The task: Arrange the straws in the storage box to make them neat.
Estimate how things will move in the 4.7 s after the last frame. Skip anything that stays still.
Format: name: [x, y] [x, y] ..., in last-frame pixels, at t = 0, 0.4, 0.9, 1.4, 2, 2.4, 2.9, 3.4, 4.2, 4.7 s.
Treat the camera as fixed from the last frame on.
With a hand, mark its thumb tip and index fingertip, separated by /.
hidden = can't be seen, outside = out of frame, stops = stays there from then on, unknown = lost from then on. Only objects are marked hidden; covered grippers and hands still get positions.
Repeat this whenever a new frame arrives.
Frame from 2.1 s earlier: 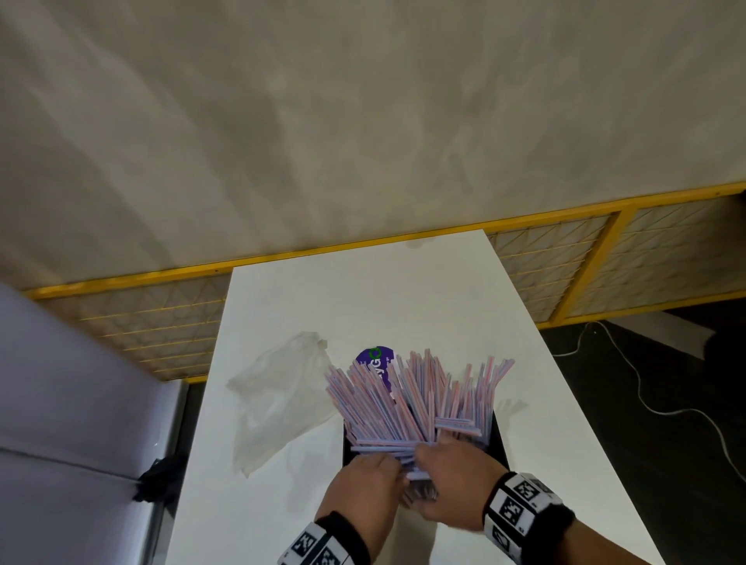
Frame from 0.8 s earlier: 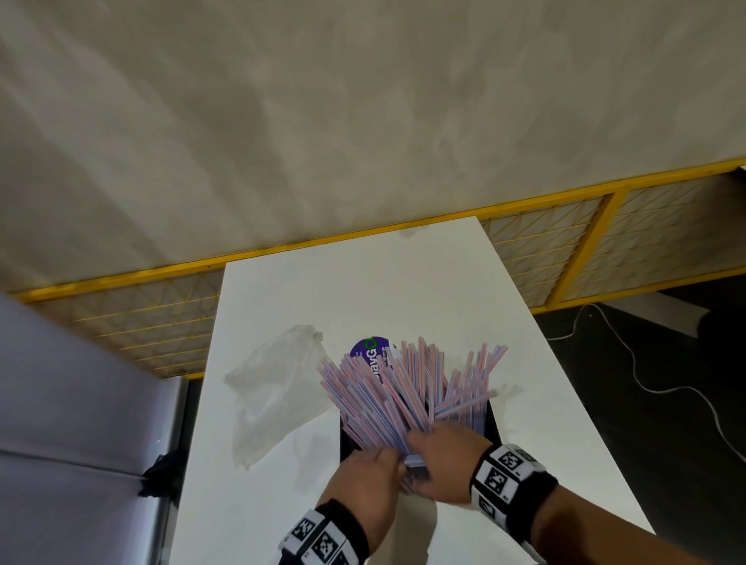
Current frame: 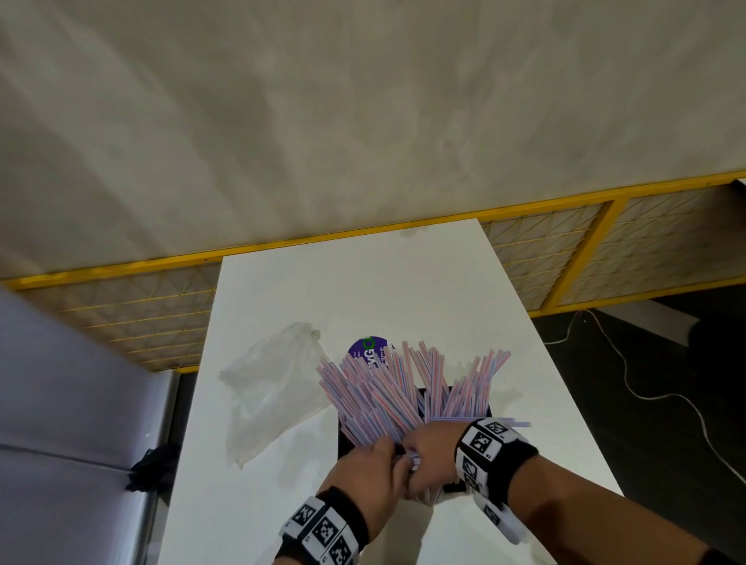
left hand: [410, 455]/[397, 454] [407, 456]/[397, 449] [408, 457]/[397, 455] [408, 456]/[396, 453] [416, 458]/[404, 458] [412, 458]/[397, 459] [434, 446]/[426, 440] [444, 433]/[449, 427] [484, 430]/[479, 419] [484, 419]/[471, 422]
right hand: [405, 489]/[415, 469] [404, 489]/[411, 469] [406, 489]/[413, 467] [406, 495]/[414, 467] [405, 489]/[416, 465] [416, 472]/[418, 451] [504, 453]/[506, 409] [508, 415]/[509, 410] [483, 414]/[489, 414] [496, 402]/[497, 392]

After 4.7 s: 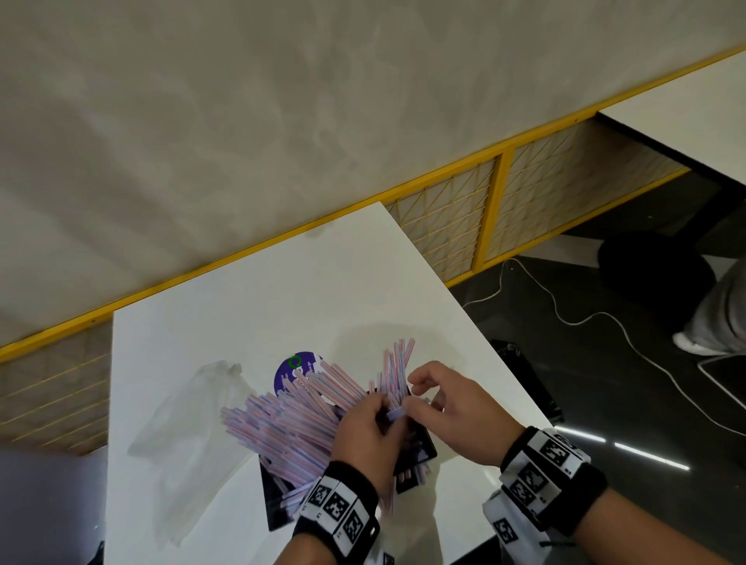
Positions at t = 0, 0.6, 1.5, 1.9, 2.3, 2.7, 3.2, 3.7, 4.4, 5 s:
left hand: [407, 415]/[395, 422] [407, 410]/[399, 406] [402, 404]/[399, 415] [380, 394]/[376, 402] [295, 448]/[284, 442] [305, 463]/[297, 453] [328, 492]/[318, 480] [346, 480]/[355, 460] [354, 493]/[333, 485] [369, 485]/[352, 466]
right hand: [405, 400]/[409, 386] [419, 405]/[404, 376] [416, 402]/[404, 389] [367, 426]/[372, 417] [362, 439]/[367, 433] [367, 452]/[373, 446] [367, 500]/[368, 468] [380, 502]/[374, 469] [379, 503]/[361, 461] [381, 494]/[380, 474]

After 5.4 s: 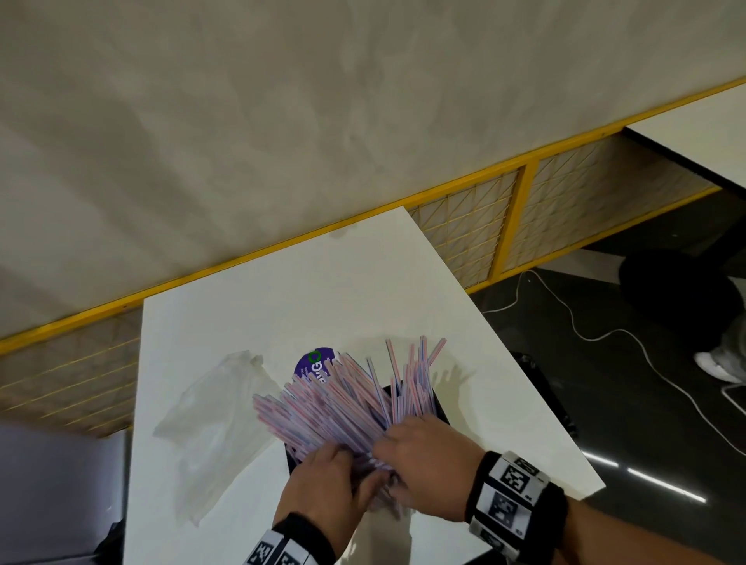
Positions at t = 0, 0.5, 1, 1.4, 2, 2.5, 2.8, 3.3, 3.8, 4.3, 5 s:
left hand: [388, 472]/[364, 458] [401, 461]/[390, 450] [395, 458]/[388, 437] [393, 458]/[388, 433] [430, 421]/[418, 397] [440, 412]/[428, 401] [434, 405]/[419, 410] [419, 391]/[409, 385] [342, 409]/[332, 404] [345, 471]/[318, 435] [369, 475]/[366, 474]
right hand: [391, 473]/[384, 453] [399, 479]/[399, 451] [395, 472]/[403, 449] [395, 472]/[395, 441] [435, 385]/[429, 364] [434, 382]/[431, 395] [433, 387]/[431, 399] [424, 402]/[419, 407] [384, 423]/[392, 421] [370, 484]/[380, 448] [393, 491]/[388, 458]

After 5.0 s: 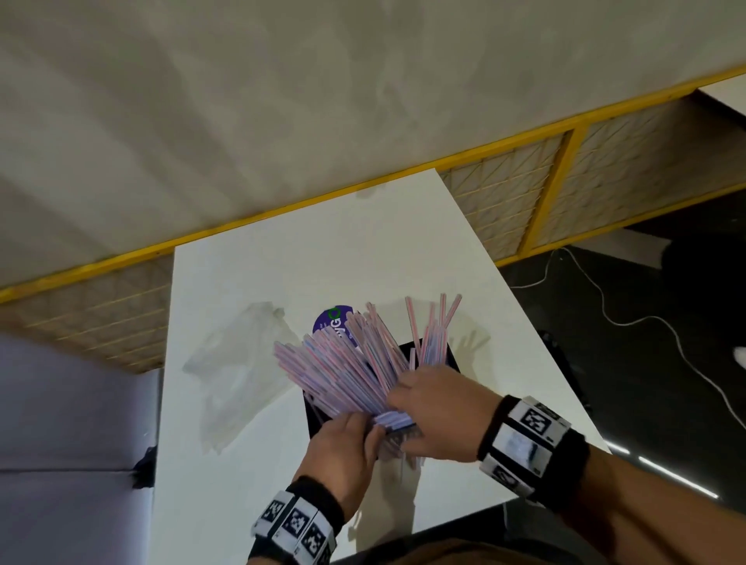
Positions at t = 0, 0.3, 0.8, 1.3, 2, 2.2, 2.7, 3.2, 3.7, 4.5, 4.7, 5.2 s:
left hand: [379, 424]/[377, 424] [381, 426]/[381, 420] [384, 432]/[371, 437] [386, 429]/[376, 429] [385, 428]/[379, 424] [386, 429]/[380, 413] [386, 427]/[383, 416] [385, 425]/[381, 408] [397, 433]/[387, 414] [338, 407]/[328, 399] [333, 401]/[328, 400] [318, 401]/[323, 405]
right hand: [402, 441]/[399, 411] [405, 457]/[392, 420] [405, 459]/[413, 430] [410, 458]/[414, 433] [411, 468]/[416, 433] [408, 473]/[411, 433] [404, 464]/[410, 430] [406, 451]/[402, 417] [405, 453]/[398, 420] [351, 394]/[353, 396] stops

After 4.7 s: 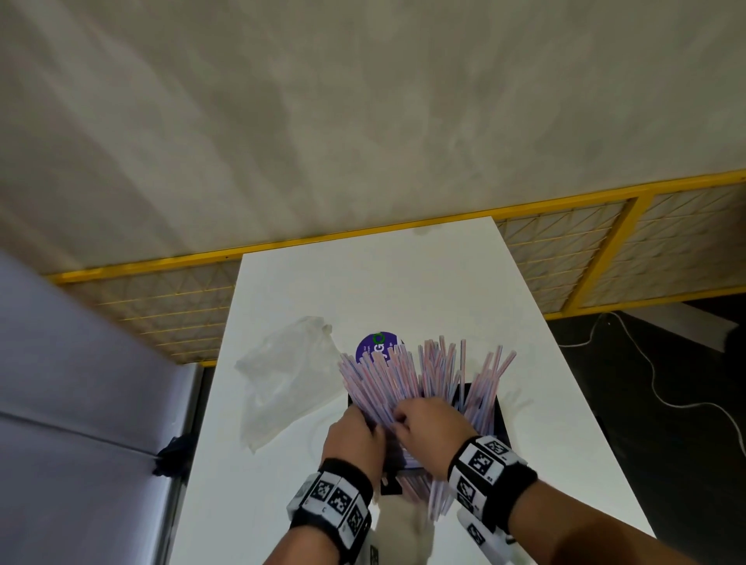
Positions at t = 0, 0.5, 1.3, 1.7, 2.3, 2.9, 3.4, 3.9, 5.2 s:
left hand: [375, 422]/[370, 419] [361, 419]/[364, 423] [380, 415]/[377, 425] [392, 418]/[374, 425] [376, 395]/[369, 395] [359, 385]/[352, 383] [370, 406]/[369, 415] [380, 385]/[373, 397] [396, 443]/[394, 420]
right hand: [394, 419]/[398, 422] [396, 418]/[398, 421] [392, 421]/[392, 415] [400, 423]/[387, 414] [394, 452]/[389, 429] [402, 449]/[407, 433] [423, 440]/[429, 417] [395, 434]/[391, 419] [432, 472]/[433, 451]

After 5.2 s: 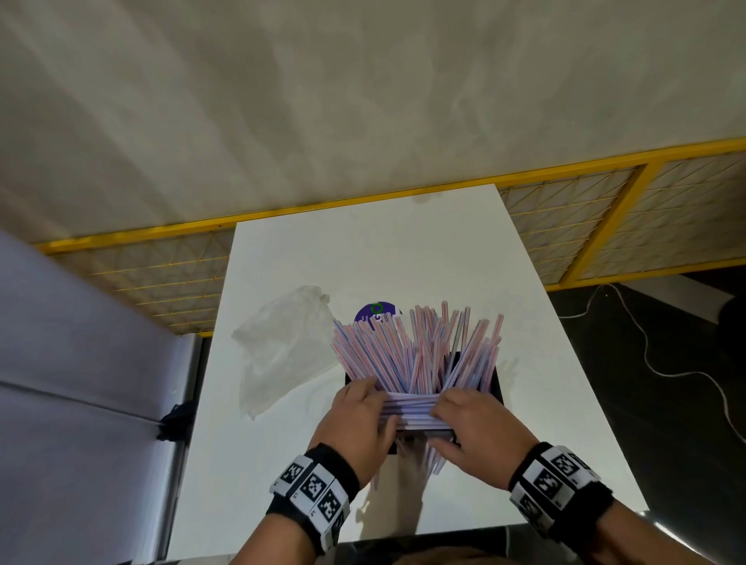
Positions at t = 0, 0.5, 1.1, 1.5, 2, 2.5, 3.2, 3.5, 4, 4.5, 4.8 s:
thin pink striped straw: [373, 462] [373, 462] [373, 462] [373, 462] [373, 462] [373, 462] [367, 455] [365, 453] [390, 412] hidden hidden
left hand: [394, 410]/[392, 388] [408, 414]/[403, 399] [421, 411]/[420, 375] [422, 414]/[408, 391] [416, 406]/[423, 378] [340, 398]/[343, 399] [373, 440]/[364, 459] [361, 479]/[356, 495] [351, 447]/[358, 444] [404, 396]/[414, 382] [406, 417]/[413, 400]
right hand: [429, 437]/[430, 417] [429, 427]/[418, 404] [429, 425]/[428, 399] [427, 428]/[425, 400] [439, 413]/[427, 397] [433, 424]/[433, 418] [435, 411]/[437, 418] [435, 409]/[438, 417] [439, 414]/[444, 422] [470, 449]/[463, 448] [456, 452]/[450, 448]

